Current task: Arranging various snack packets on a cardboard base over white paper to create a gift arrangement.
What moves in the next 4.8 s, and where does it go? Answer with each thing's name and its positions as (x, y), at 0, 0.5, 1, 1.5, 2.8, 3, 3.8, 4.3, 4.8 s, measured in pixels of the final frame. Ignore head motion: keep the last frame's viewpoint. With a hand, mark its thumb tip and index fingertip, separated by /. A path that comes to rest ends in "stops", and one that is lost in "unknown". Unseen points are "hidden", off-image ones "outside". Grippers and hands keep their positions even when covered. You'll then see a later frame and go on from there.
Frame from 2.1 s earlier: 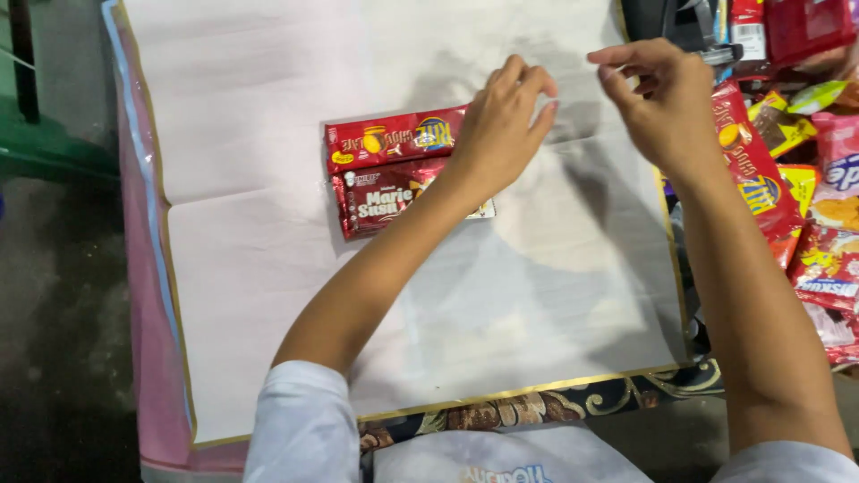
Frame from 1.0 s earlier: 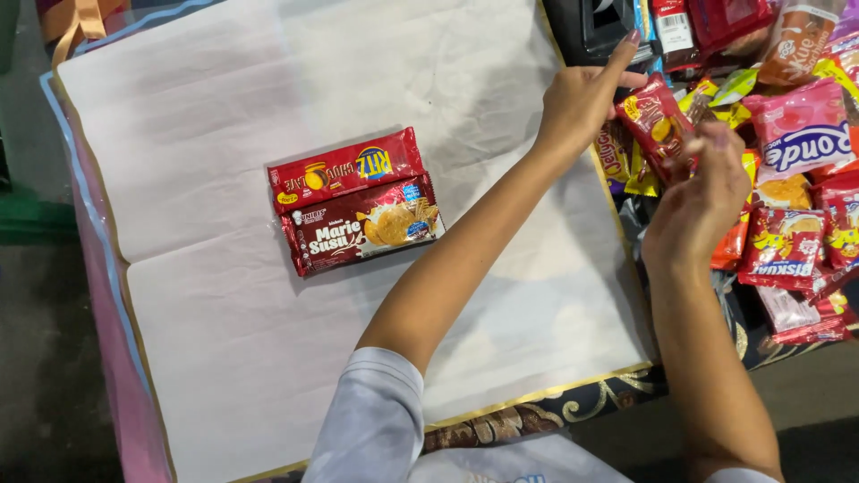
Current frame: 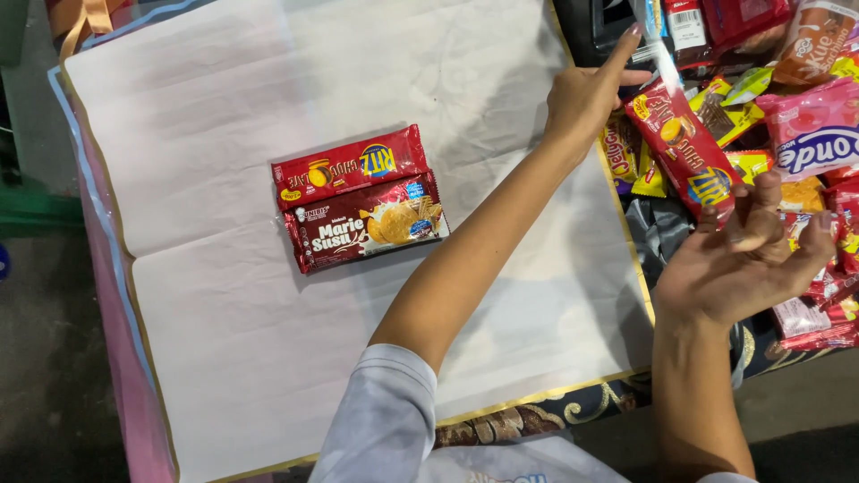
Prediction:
clear adhesive tape strip: (667, 70) (681, 186) (517, 164) (363, 201) (362, 201) (361, 202) hidden hidden hidden
left hand: (635, 33)/(648, 81) (639, 80)/(634, 104) (507, 34)/(505, 52) (342, 98)/(338, 115) (353, 135)/(342, 134) (353, 138)/(340, 135) (355, 133)/(326, 127) (322, 110)/(302, 97) (341, 136)/(336, 153)
right hand: (815, 223)/(751, 261) (812, 251)/(765, 253) (542, 277)/(519, 289) (382, 288)/(384, 309) (377, 257)/(382, 288) (374, 272)/(386, 296) (344, 254)/(336, 190) stops

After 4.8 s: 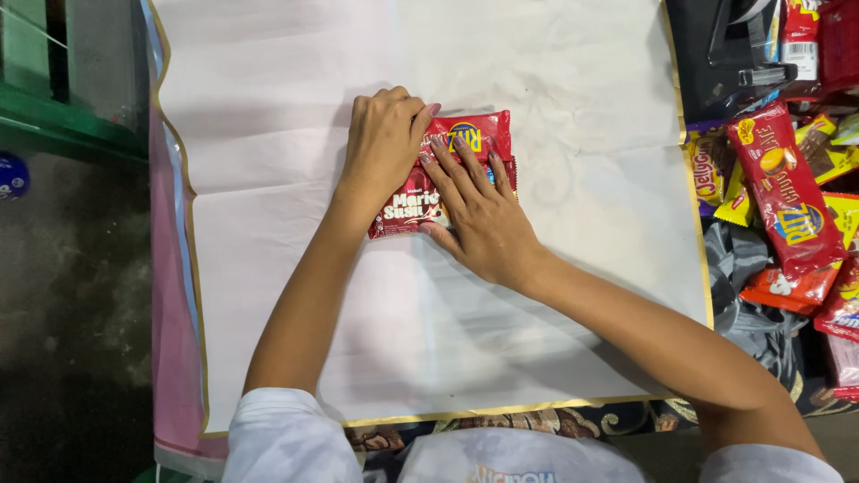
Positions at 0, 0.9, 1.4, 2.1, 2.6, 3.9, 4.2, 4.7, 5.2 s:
left hand: (436, 106)/(423, 123) (394, 104)/(414, 88) (434, 115)/(417, 118) (430, 114)/(417, 122) (426, 114)/(418, 119) (441, 229)/(433, 188) (450, 234)/(434, 184) (444, 241)/(416, 168) (446, 231)/(434, 188)
right hand: (419, 224)/(424, 157) (416, 101)/(430, 107) (427, 108)/(435, 107) (446, 115)/(444, 109) (443, 108)/(445, 106) (451, 238)/(442, 202) (450, 239)/(441, 191) (451, 235)/(457, 167) (447, 243)/(441, 185)

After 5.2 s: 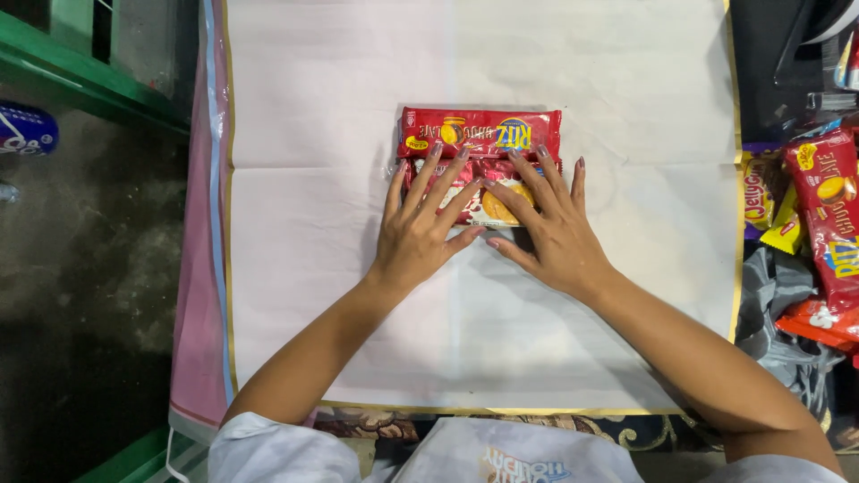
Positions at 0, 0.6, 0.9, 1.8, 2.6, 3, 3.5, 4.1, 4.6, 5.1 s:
red Ritz chocolate packet: (832, 217) (832, 217) (832, 217) (832, 217) (832, 217) (832, 217) (832, 217) (832, 217) (832, 217) (840, 192)
left hand: (487, 227)/(480, 183) (480, 218)/(479, 183) (466, 205)/(445, 154) (458, 206)/(457, 155) (458, 209)/(458, 157) (459, 208)/(452, 155) (463, 211)/(451, 155) (453, 200)/(443, 149) (749, 218)/(795, 151) (779, 241)/(818, 187)
right hand: (485, 240)/(486, 181) (488, 234)/(482, 182) (498, 220)/(515, 157) (484, 244)/(485, 184) (488, 240)/(487, 185) (488, 238)/(487, 184) (492, 235)/(503, 171) (524, 227)/(542, 152) (785, 193)/(830, 150) outside

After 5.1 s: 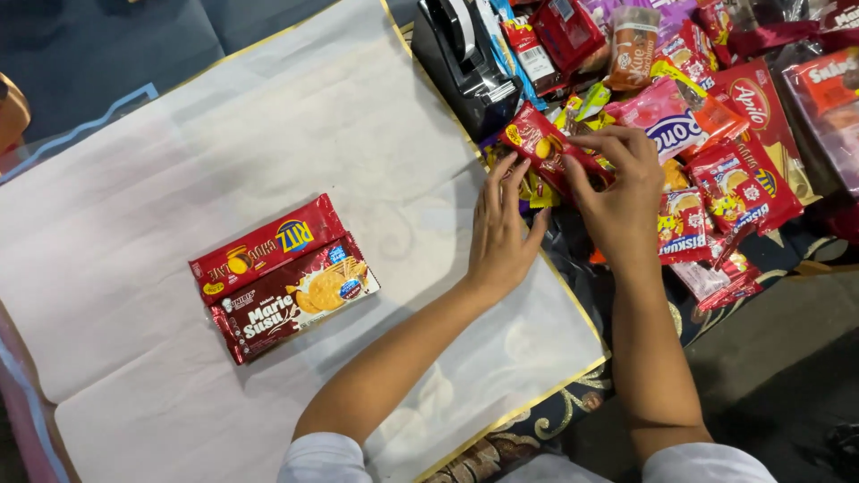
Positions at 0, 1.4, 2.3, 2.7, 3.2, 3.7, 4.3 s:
red Ritz chocolate packet: (557, 150) (641, 100) (607, 136) stops
orange and yellow Snaps packet: hidden (551, 152) (543, 146) (564, 129) (510, 155) (515, 158) (518, 158)
purple and yellow candy packet: (517, 178) (514, 168) (503, 163) (510, 166) hidden hidden hidden
slim yellow snack packet: (591, 107) (599, 128) (574, 131) (560, 133) stops
left hand: (540, 209)/(529, 161) (527, 211)/(533, 171) (512, 203)/(515, 165) (530, 207)/(527, 172) (483, 199)/(502, 160) (508, 193)/(499, 171) (509, 192)/(501, 170)
right hand: (564, 158)/(569, 141) (637, 139)/(644, 111) (531, 175)/(532, 159) (566, 157)/(562, 147) (515, 205)/(518, 207) (665, 134)/(675, 164) (666, 122)/(674, 116)

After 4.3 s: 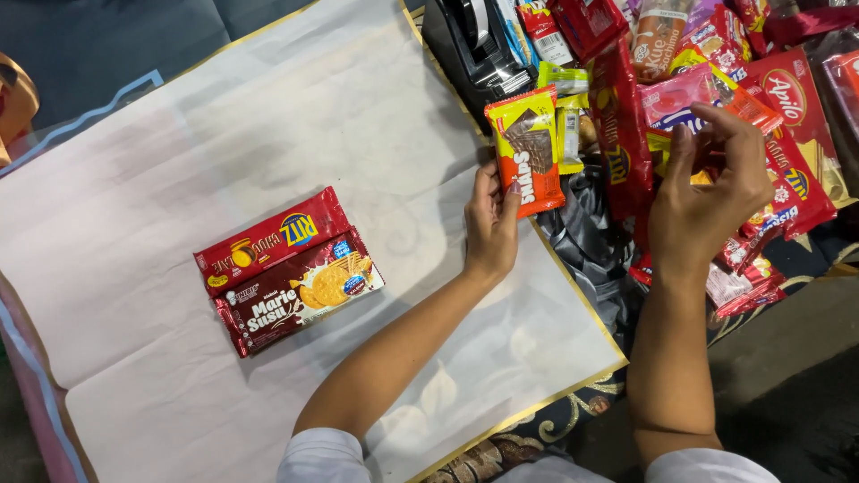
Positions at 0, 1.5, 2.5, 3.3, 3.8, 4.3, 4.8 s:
red Ritz chocolate packet: (619, 137) (545, 130) hidden (574, 226) stops
orange and yellow Snaps packet: (528, 152) (504, 174) (513, 158) (504, 154) (494, 148) (481, 148) (488, 150)
orange and yellow Snaps packet: hidden (578, 181) (586, 184) (566, 164) (557, 166) (543, 162) (555, 159)
red Biskuat packet: (682, 255) (682, 255) (682, 255) (682, 255) (658, 261) (667, 131) hidden
left hand: (517, 187)/(510, 164) (556, 194)/(514, 169) (521, 193)/(500, 163) (548, 200)/(505, 161) (520, 188)/(493, 161) (510, 184)/(479, 154) (535, 192)/(495, 162)
right hand: (688, 117)/(698, 110) (561, 183)/(560, 145) (611, 145)/(634, 119) (564, 187)/(611, 108) (656, 250)/(663, 233) (710, 143)/(736, 125) (605, 150)/(590, 151)

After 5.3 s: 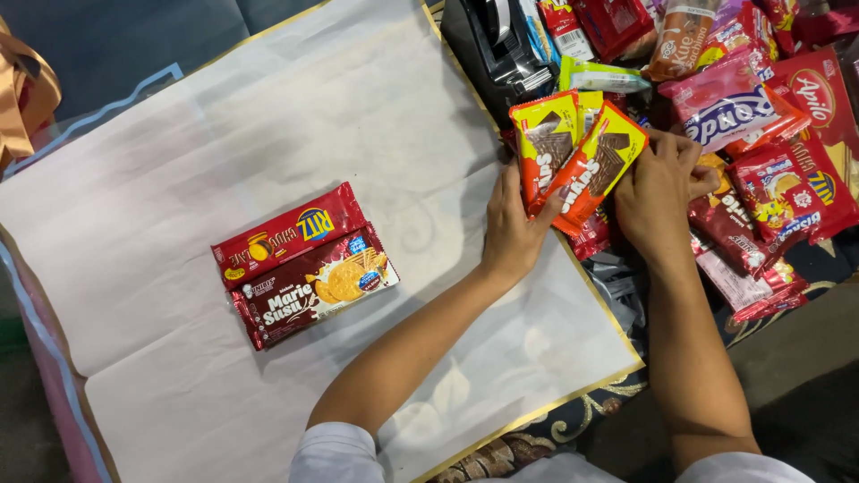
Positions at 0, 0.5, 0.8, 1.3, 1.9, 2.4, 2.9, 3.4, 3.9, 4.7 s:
orange and yellow Snaps packet: (546, 145) (528, 145) (514, 169) stops
orange and yellow Snaps packet: (595, 168) (580, 169) (556, 184) (556, 184) (556, 184) (556, 184) (556, 184) (558, 180) (504, 215) (344, 279)
small dark red round-biscuit packet: hidden (672, 110) (595, 143) (394, 236) (330, 251) (332, 244) (334, 244) (334, 244) (334, 244) hidden
left hand: (561, 191)/(531, 164) (543, 184)/(542, 150) (499, 175)/(520, 158) (400, 276)/(412, 272) (309, 283)/(281, 245) (339, 280)/(338, 257) (423, 305)/(416, 285) (553, 221)/(535, 197) (465, 206)/(477, 205) (341, 232)/(339, 216)
right hand: (631, 160)/(623, 150) (699, 152)/(695, 137) (611, 169)/(651, 161) (394, 289)/(369, 268) (352, 284)/(331, 222) (357, 280)/(333, 241) (458, 239)/(448, 215) (564, 215)/(571, 178) (551, 219)/(559, 165) (374, 321)/(319, 220)

